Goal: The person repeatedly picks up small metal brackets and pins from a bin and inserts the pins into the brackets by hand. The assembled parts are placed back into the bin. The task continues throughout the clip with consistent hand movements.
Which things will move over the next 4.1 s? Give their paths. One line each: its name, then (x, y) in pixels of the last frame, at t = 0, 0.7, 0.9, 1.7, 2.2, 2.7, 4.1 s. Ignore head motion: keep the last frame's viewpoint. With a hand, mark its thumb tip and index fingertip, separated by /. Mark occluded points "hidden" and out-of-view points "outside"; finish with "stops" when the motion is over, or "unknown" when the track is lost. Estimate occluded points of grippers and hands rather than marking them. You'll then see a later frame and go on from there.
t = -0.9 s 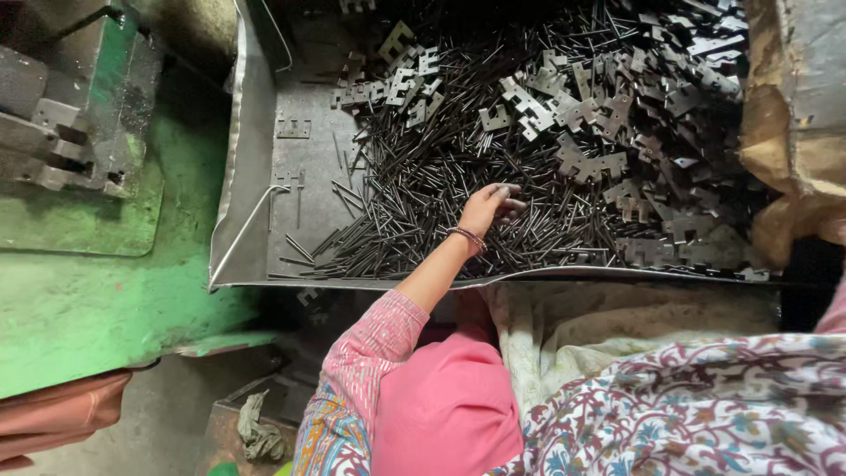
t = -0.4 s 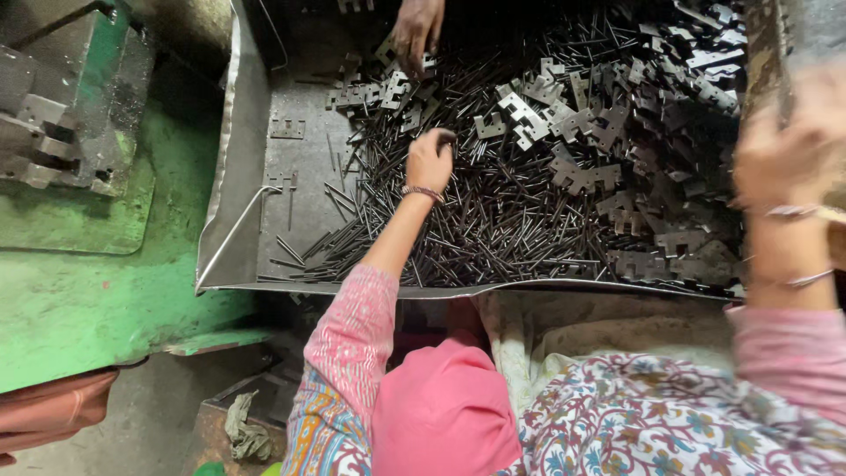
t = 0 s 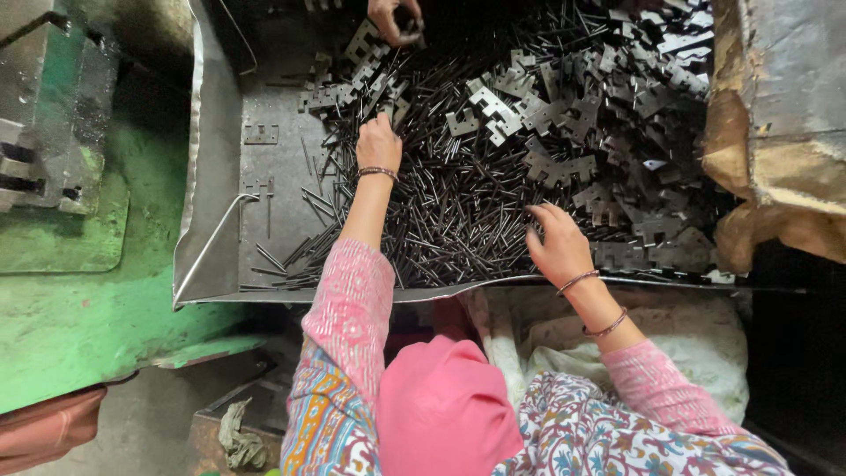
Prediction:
notched silver metal bracket: hidden hidden hidden hidden (512, 214) (498, 203) (503, 211)
left hand: (393, 133)/(385, 120) (426, 180)/(431, 173) (430, 178)/(435, 168) (479, 168)/(490, 159) (514, 206)/(516, 199) (503, 205)/(494, 188) (502, 211)/(503, 197)
right hand: (533, 225)/(535, 204) (533, 229)/(533, 211) (533, 228)/(532, 212) (533, 226)/(532, 210) (530, 226)/(531, 216) (539, 240)/(522, 226) (531, 176)/(558, 166)

